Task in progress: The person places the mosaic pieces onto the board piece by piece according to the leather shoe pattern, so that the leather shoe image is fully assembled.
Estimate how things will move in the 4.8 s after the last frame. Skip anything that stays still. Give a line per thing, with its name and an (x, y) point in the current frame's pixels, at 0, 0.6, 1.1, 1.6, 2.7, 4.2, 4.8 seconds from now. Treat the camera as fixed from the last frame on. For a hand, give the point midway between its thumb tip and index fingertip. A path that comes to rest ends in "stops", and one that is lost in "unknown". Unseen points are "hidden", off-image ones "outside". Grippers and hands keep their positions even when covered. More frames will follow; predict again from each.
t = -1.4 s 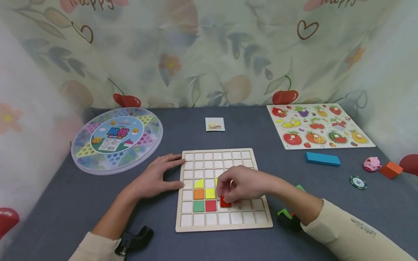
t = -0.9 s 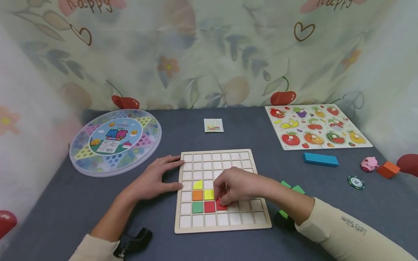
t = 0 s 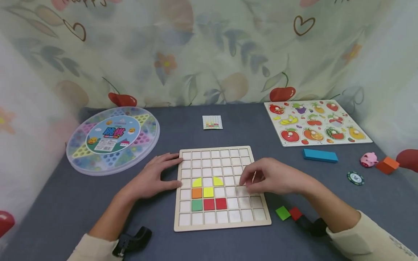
lime green square tile: (283, 212) (283, 212) (280, 207) (279, 204) (240, 202) (233, 203) (233, 203)
right hand: (243, 188) (273, 209) (272, 206) (271, 204) (235, 199) (256, 186) (290, 184)

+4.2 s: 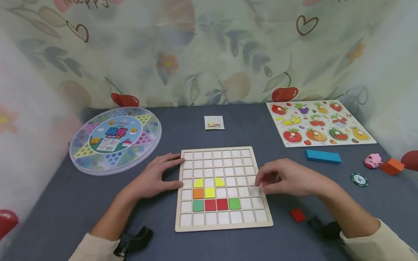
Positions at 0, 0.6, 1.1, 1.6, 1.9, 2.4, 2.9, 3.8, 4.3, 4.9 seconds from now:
green square tile: hidden (299, 188) (299, 189) (278, 182) (260, 192) (247, 200) stops
green square tile: hidden (286, 184) (286, 184) (286, 184) (286, 184) (286, 184) (286, 184) (286, 184) (286, 184) (272, 177)
right hand: (257, 187) (292, 186) (293, 187) (272, 179) (254, 188) (244, 197) (242, 198) (277, 183) (281, 183) (266, 174)

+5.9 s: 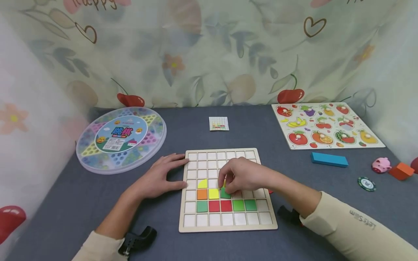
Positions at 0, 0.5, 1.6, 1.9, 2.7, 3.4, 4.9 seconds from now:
red square tile: hidden hidden (302, 218) (301, 216) (282, 196) (237, 192) (237, 193)
right hand: (224, 188) (223, 191) (291, 209) (294, 212) (275, 194) (234, 187) (268, 184)

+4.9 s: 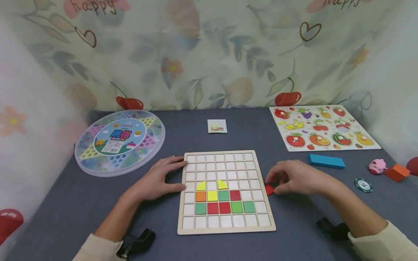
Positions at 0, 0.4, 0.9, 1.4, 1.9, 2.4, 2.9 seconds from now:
red angled tile: (269, 189) (269, 190) (271, 187) (255, 183) (246, 185) (247, 194) hidden
right hand: (266, 186) (265, 188) (264, 186) (249, 181) (242, 186) (241, 191) unknown

